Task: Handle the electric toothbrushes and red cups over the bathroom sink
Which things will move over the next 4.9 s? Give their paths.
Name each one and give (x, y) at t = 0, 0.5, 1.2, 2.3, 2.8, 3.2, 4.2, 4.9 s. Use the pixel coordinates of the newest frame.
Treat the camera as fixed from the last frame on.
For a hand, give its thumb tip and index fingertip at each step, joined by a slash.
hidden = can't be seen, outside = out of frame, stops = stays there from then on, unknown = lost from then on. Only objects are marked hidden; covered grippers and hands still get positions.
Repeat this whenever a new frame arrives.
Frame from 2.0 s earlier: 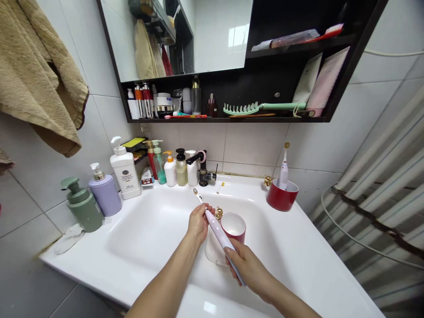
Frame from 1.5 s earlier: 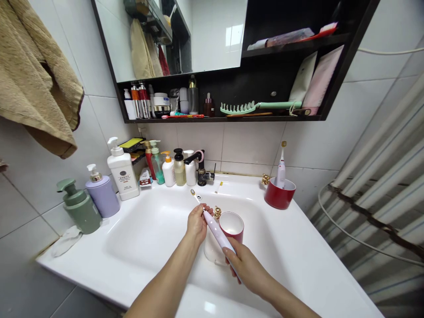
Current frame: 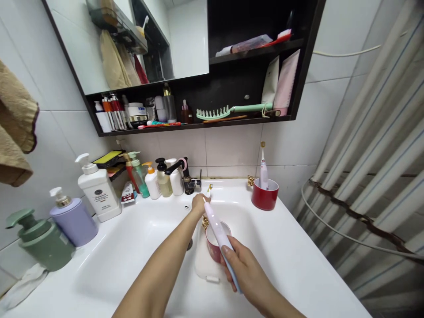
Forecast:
pink and blue electric toothbrush: (222, 241) (219, 241) (209, 258) (209, 256) (210, 255) (211, 253) hidden (221, 217)
red cup with gold ornament: (215, 244) (215, 244) (215, 244) (215, 244) (215, 244) (215, 244) (215, 244) (224, 249)
white toothbrush head: (209, 189) (209, 190) (181, 206) (186, 201) (187, 203) (189, 202) hidden (221, 186)
left hand: (208, 198)/(205, 199) (211, 195)/(209, 194) (182, 209)/(182, 212) (191, 212)/(192, 214) (193, 212)/(194, 214) (196, 213)/(197, 215) (207, 214)/(209, 211) (219, 246)/(223, 247)
right hand: (222, 245)/(217, 247) (220, 246)/(214, 246) (209, 265)/(207, 269) (208, 262)/(206, 269) (209, 262)/(205, 259) (209, 262)/(206, 256) unknown

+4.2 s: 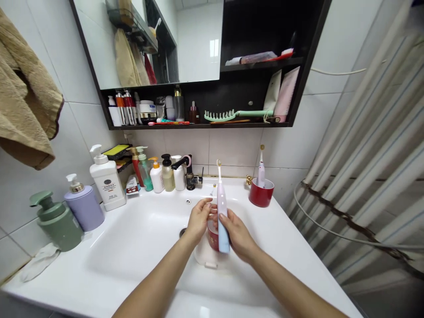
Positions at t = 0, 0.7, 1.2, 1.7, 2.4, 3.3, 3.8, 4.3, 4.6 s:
pink and blue electric toothbrush: hidden (222, 210) (236, 173) stops
electric toothbrush with cartoon print: (261, 176) (261, 176) (261, 176) (261, 176) (261, 176) (261, 176) (228, 206) (201, 213) (212, 223)
red cup with gold ornament: (214, 236) (224, 237) (240, 192) (239, 190) (235, 188) stops
red cup with gold ornament: (261, 193) (261, 193) (261, 193) (261, 193) (261, 193) (264, 199) (230, 236) (218, 233) (220, 227)
white toothbrush head: hidden (223, 182) (237, 151) stops
white toothbrush head with yellow bristles: (262, 152) (262, 152) (262, 152) (262, 152) (262, 152) (262, 152) (227, 176) (180, 171) (196, 183)
left hand: (212, 205)/(213, 202) (220, 234)/(224, 235) (237, 190)/(241, 190) (235, 188)/(242, 182) (246, 173)/(237, 162) (240, 192)/(243, 205) (236, 203)/(233, 200) (197, 191)/(196, 192) (211, 204)/(208, 207)

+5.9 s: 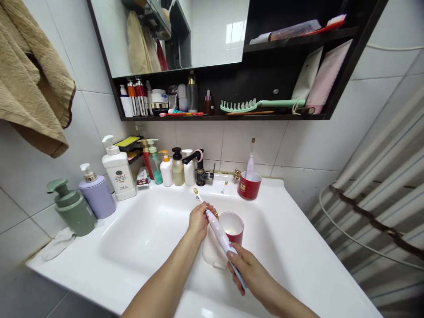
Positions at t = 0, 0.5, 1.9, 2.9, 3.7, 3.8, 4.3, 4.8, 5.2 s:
electric toothbrush with cartoon print: (225, 243) (239, 235) (232, 243) (233, 241) (234, 240) (234, 240) (234, 242) (243, 246) (236, 207)
red cup with gold ornament: (232, 227) (232, 227) (232, 227) (232, 227) (232, 227) (232, 227) (232, 227) (232, 227) (234, 240)
white toothbrush head: (225, 185) (225, 185) (203, 189) (207, 189) (212, 190) (212, 190) (214, 188) (234, 186) (241, 165)
white toothbrush head with yellow bristles: (198, 194) (209, 189) (217, 185) stops
left hand: (207, 203)/(208, 204) (212, 198)/(212, 202) (209, 194)/(208, 197) (216, 195)/(215, 200) (219, 197)/(220, 201) (219, 196)/(220, 200) (220, 196)/(222, 201) (234, 199)/(238, 203) (229, 236)/(234, 231)
right hand: (228, 249)/(228, 261) (236, 244)/(234, 254) (232, 250)/(231, 261) (233, 247)/(233, 260) (234, 249)/(233, 262) (235, 249)/(233, 261) (234, 249)/(233, 261) (238, 229)/(233, 233) (233, 203)/(231, 201)

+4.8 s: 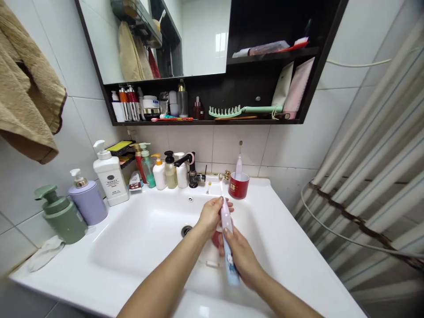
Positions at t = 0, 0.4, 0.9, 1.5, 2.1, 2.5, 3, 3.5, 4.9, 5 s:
pink and blue electric toothbrush: (238, 169) (238, 169) (238, 169) (238, 169) (238, 169) (240, 182) (224, 212) (222, 210) (220, 238) (220, 239)
electric toothbrush with cartoon print: (229, 238) (224, 204) (234, 206) (274, 176) (272, 172) (269, 174) stops
red cup with gold ornament: (238, 185) (238, 185) (238, 185) (238, 185) (245, 187) (240, 199) (228, 237) (227, 238) (227, 225) (227, 225)
red cup with gold ornament: (217, 238) (224, 237) (237, 236) (274, 197) (267, 192) stops
white toothbrush head: (222, 185) (228, 165) (237, 175) (280, 152) (275, 150) stops
white toothbrush head: (240, 148) (240, 148) (240, 148) (240, 148) (240, 148) (243, 155) (223, 181) (218, 180) (198, 195) (197, 195)
left hand: (222, 197)/(226, 201) (219, 233)/(224, 228) (231, 235)/(236, 235) (270, 195)/(275, 196) (249, 185)/(254, 179) (239, 203)/(240, 202) (224, 240)/(228, 240) (222, 234)/(223, 223) (205, 201)/(208, 205) (205, 201)/(208, 205)
right hand: (226, 224)/(221, 229) (222, 201)/(221, 200) (232, 206)/(231, 213) (269, 176)/(267, 176) (270, 172)/(267, 172) (258, 184)/(256, 179) (228, 218)/(226, 211) (222, 211)/(220, 209) (217, 238)/(217, 245) (217, 238)/(217, 245)

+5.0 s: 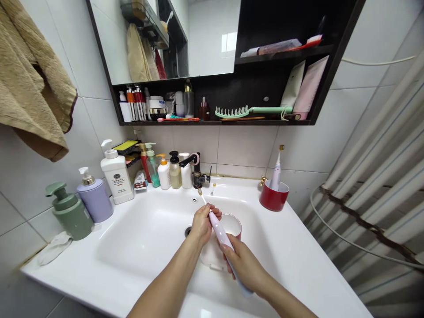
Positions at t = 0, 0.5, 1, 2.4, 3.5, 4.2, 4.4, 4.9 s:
pink and blue electric toothbrush: (225, 243) (226, 245) (228, 250) (238, 230) (230, 255) (231, 250) (232, 249) (233, 247)
white toothbrush head: (202, 197) (202, 197) (202, 200) (224, 188) stops
white toothbrush head with yellow bristles: (214, 188) (214, 188) (214, 188) hidden (201, 197) (208, 193) (211, 194) (214, 191)
left hand: (210, 203)/(213, 207) (210, 204)/(212, 208) (209, 205)/(212, 208) (222, 190)/(219, 189) (206, 200)/(207, 197) (215, 201)/(217, 203) (218, 202)/(220, 205) (222, 203)/(223, 207)
right hand: (222, 242)/(222, 249) (222, 244)/(222, 251) (223, 244)/(221, 251) (232, 235)/(226, 234) (223, 246)/(223, 255) (224, 245)/(221, 247) (226, 242)/(222, 243) (227, 241)/(222, 237)

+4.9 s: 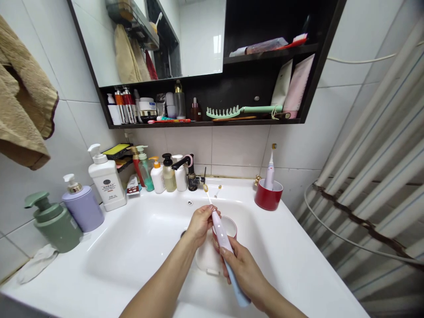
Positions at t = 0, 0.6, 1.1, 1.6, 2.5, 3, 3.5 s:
pink and blue electric toothbrush: (227, 252) (225, 249) (224, 251) (225, 253) (225, 214) (235, 198) (240, 172)
red cup with gold ornament: (229, 230) (229, 230) (229, 230) (229, 230) (226, 245) (233, 218) (240, 191)
white toothbrush head with yellow bristles: (208, 193) (206, 194) (207, 193) (206, 194) (225, 174) (238, 168) (241, 149)
left hand: (215, 206)/(216, 210) (213, 204)/(216, 209) (214, 203)/(217, 210) (213, 203)/(214, 207) (218, 243)/(223, 238) (230, 219)/(234, 217) (239, 189)/(241, 186)
right hand: (220, 246)/(216, 241) (219, 246)/(215, 237) (219, 246)/(215, 245) (219, 246)/(216, 244) (222, 210)/(222, 213) (232, 198)/(231, 201) (237, 173)/(237, 172)

